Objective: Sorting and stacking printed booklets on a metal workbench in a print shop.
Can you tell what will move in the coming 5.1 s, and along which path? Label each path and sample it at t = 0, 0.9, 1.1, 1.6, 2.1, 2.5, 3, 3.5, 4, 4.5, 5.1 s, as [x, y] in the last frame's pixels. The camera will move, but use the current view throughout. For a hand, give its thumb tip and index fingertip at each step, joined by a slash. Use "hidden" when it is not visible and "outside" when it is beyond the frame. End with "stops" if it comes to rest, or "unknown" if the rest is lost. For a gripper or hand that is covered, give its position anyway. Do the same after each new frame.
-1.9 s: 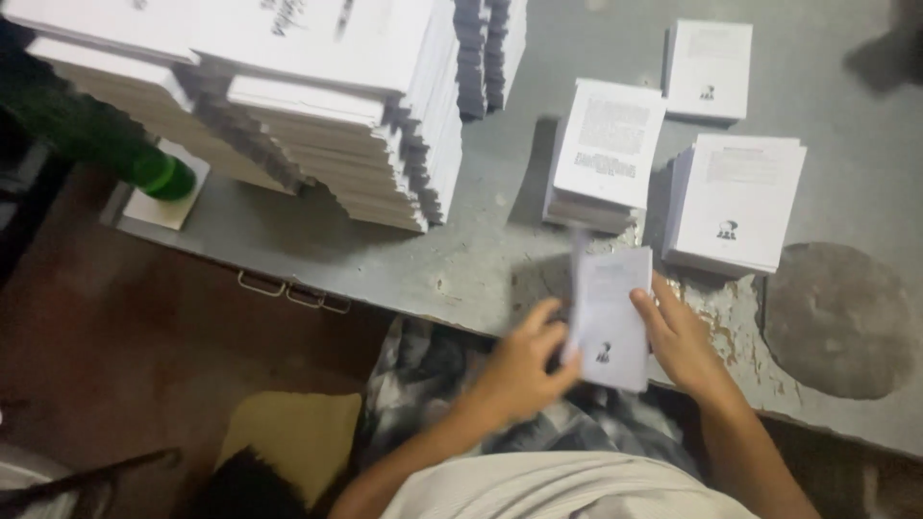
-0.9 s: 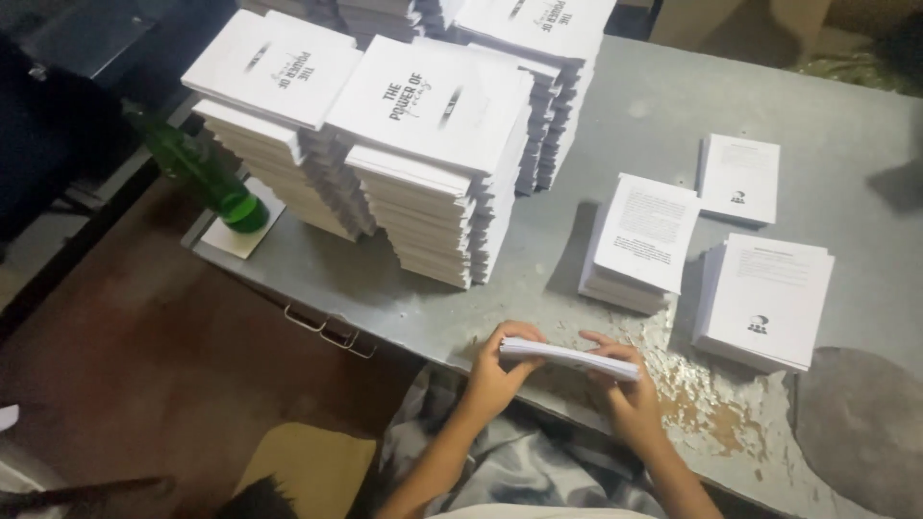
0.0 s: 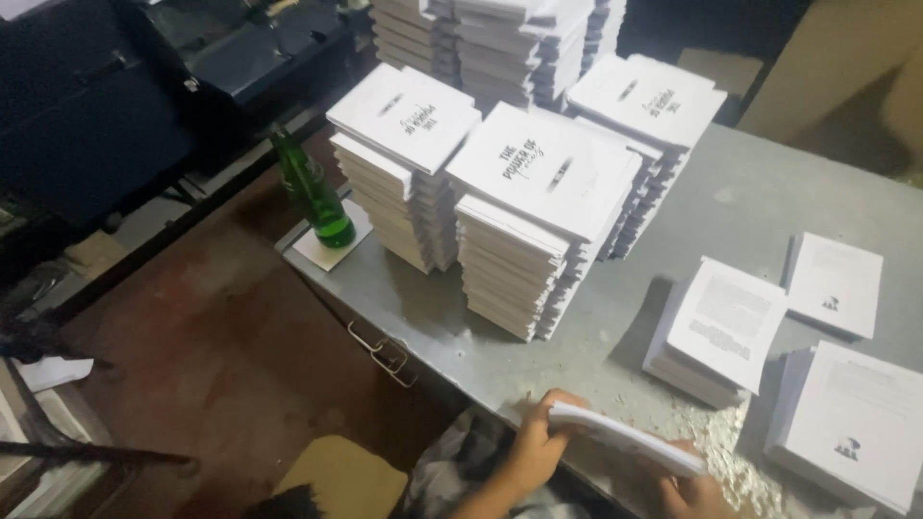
white booklet with title page: [625, 444] [556, 155] [549, 155] [544, 170] stops
booklet section with title page: hidden hidden hidden hidden hidden [729, 322] [725, 328] [735, 310] [725, 337] [721, 353] [725, 345]
left hand: [575, 430]/[578, 412] [510, 262]/[502, 236] [506, 260]/[501, 236] [511, 264]/[503, 242] [490, 299]/[502, 287] [647, 344]/[665, 345] [739, 301]/[755, 300] [743, 319]/[734, 320] [737, 343]/[729, 330] [728, 360]/[711, 359] [741, 351]/[728, 351]
right hand: [649, 462]/[646, 449] [599, 133]/[630, 116] [591, 140]/[624, 107] [585, 153]/[614, 113] [748, 216]/[764, 181] [763, 331]/[779, 286] [759, 334]/[778, 292] [779, 375]/[761, 347] [759, 361]/[759, 325] [765, 310]/[772, 280] [764, 315]/[778, 276]

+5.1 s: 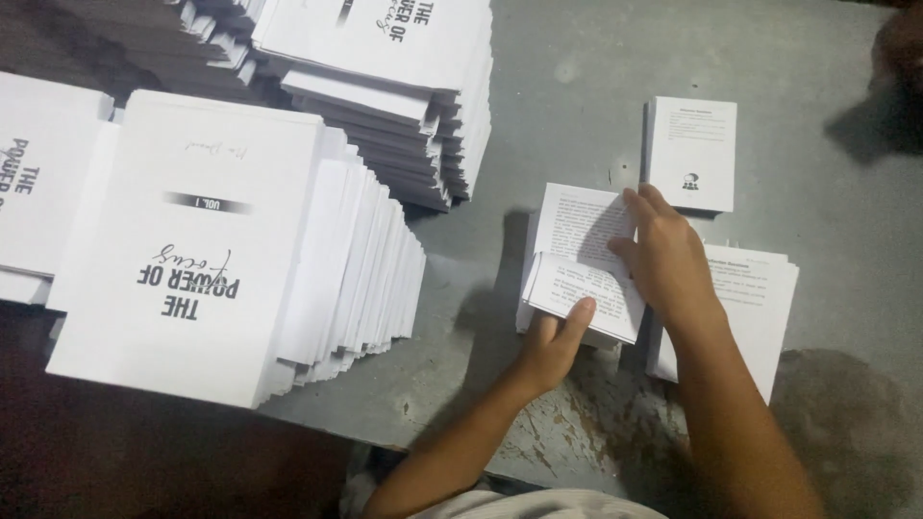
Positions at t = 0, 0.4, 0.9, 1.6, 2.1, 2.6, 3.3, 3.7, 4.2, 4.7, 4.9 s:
booklet section with title page: [584, 293] [581, 289] [578, 296] [586, 299] [599, 267] [600, 277] [591, 296] stops
left hand: [596, 312]/[589, 297] [597, 304]/[590, 284] [582, 309]/[586, 271] [592, 314]/[589, 273] [595, 299]/[605, 282] [592, 302]/[606, 282] [590, 315]/[598, 284] [597, 298]/[604, 277] [592, 301]/[601, 278] [581, 303]/[611, 291] [578, 316]/[567, 350]
right hand: [617, 246]/[624, 195] [620, 281]/[622, 274] [610, 339]/[619, 311] [655, 292]/[634, 280] [653, 300]/[643, 258] [672, 298]/[640, 277] [659, 307]/[629, 299] [651, 311]/[627, 296] [633, 327]/[624, 297] [631, 326]/[623, 292] [670, 293]/[633, 278]

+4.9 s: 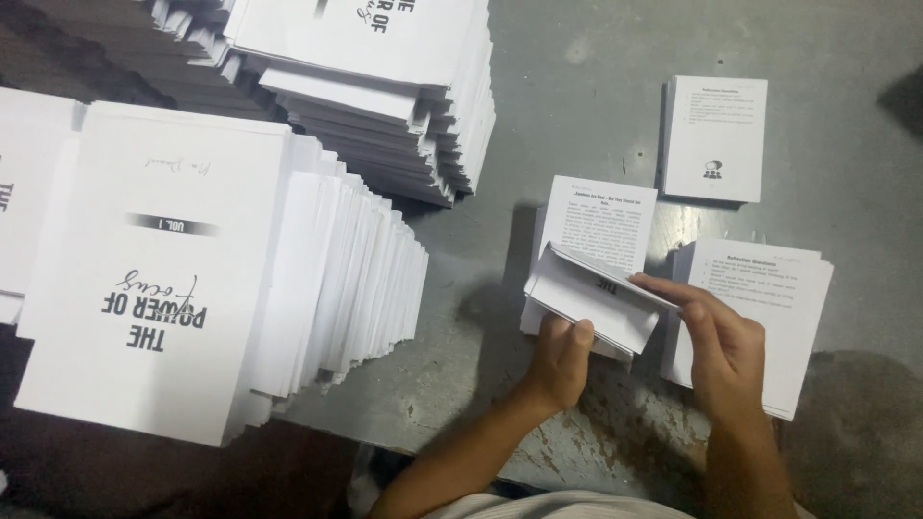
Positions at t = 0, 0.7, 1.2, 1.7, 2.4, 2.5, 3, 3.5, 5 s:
booklet section with title page: [596, 298] [577, 306] [517, 426] [520, 428] [494, 396] stops
booklet section with illustrated page: [753, 326] [753, 326] [753, 326] [753, 326] [753, 326] [752, 323] [773, 296] [758, 345] [743, 329]
left hand: [587, 323]/[576, 357] [570, 338]/[575, 292] [503, 428]/[507, 392] [509, 429]/[495, 406] [718, 435]/[734, 408] [794, 429]/[803, 417] [737, 313]/[757, 325] [750, 357]/[750, 349] [705, 355]/[701, 352]
right hand: [687, 303]/[647, 283] [638, 336]/[618, 299] [561, 451]/[558, 432] [554, 465]/[561, 415] [764, 321]/[833, 221] [761, 317]/[822, 233] [800, 337]/[825, 313] [818, 366]/[818, 357] [804, 370]/[833, 314]

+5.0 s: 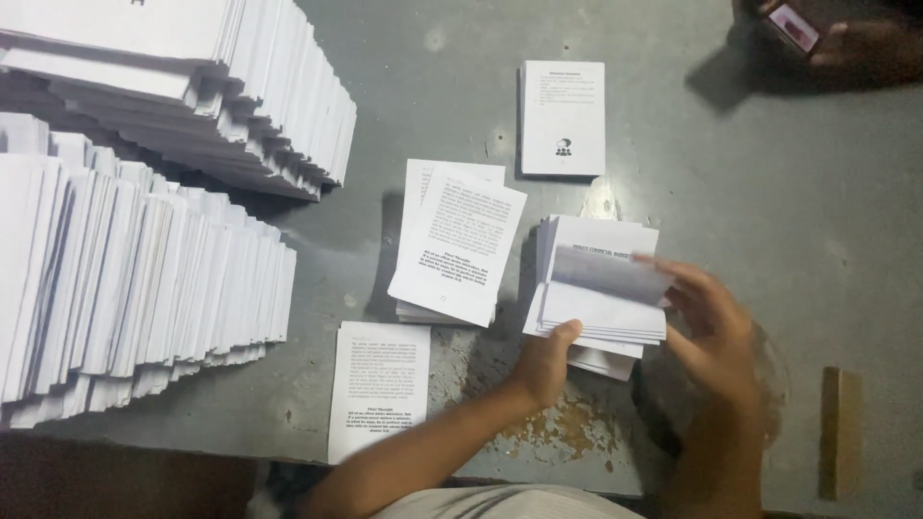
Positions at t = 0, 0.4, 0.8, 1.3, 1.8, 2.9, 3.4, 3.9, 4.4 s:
booklet section with title page: [379, 389] [379, 389] [379, 389] [367, 444] [435, 483] [428, 488] [432, 455] [442, 427] [352, 509]
booklet section with illustrated page: [603, 296] [609, 312] [629, 362] [477, 458] hidden hidden hidden hidden hidden
left hand: [575, 325]/[582, 324] [559, 340]/[581, 337] [318, 468]/[336, 502] [337, 486]/[355, 489] outside [391, 506]/[363, 493] [385, 475]/[366, 474] [386, 455]/[374, 437] outside/[274, 508]
right hand: [646, 326]/[660, 271] [646, 290]/[657, 290] [640, 334]/[639, 346] [498, 459]/[515, 396] [447, 510]/[459, 426] [469, 471]/[472, 462] [471, 452]/[470, 440] [480, 426]/[484, 392] [422, 496]/[414, 439]

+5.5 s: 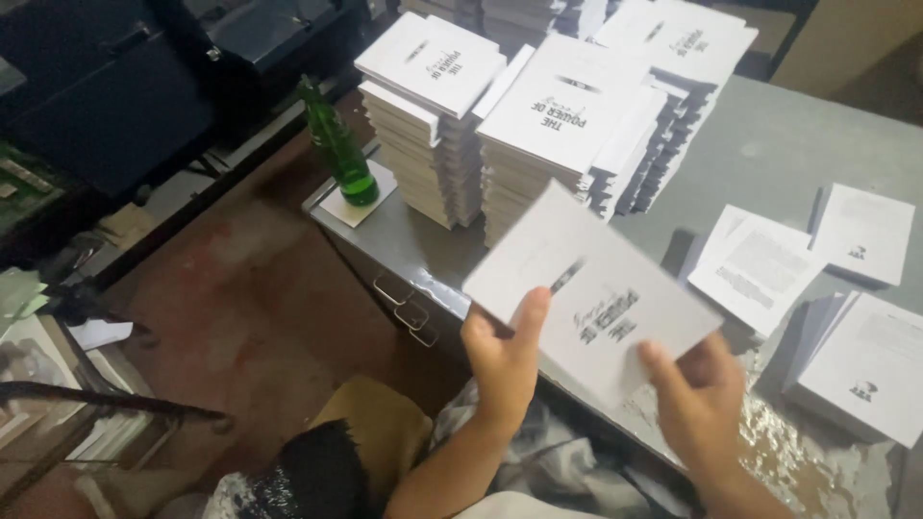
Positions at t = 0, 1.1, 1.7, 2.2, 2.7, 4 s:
booklet section with title page: [591, 293] [566, 99] stops
left hand: [539, 291]/[520, 269] [550, 180]/[539, 150] [553, 181]/[542, 152] [550, 183]/[542, 156] [591, 238]/[588, 221] [729, 219]/[734, 211]
right hand: [647, 354]/[658, 316] [635, 106]/[663, 89] [634, 106]/[656, 80] [759, 141]/[785, 106] [740, 331]/[738, 299] [840, 310]/[840, 292]

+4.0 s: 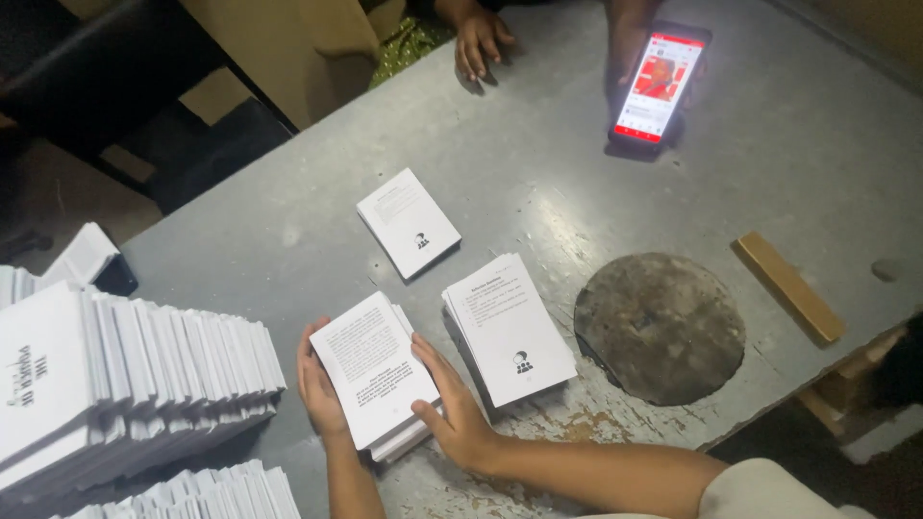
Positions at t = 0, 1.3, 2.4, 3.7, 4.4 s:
bundle of printed text pages: [375, 369] [379, 375] [381, 377] [362, 397] [366, 459]
left hand: [306, 360]/[310, 329] [316, 363]/[323, 342] [315, 366]/[323, 342] [313, 369]/[320, 349] [274, 464]/[269, 434]
right hand: [412, 400]/[412, 342] [423, 390]/[421, 338] [428, 396]/[423, 339] [417, 422]/[398, 369] [388, 418]/[368, 360]

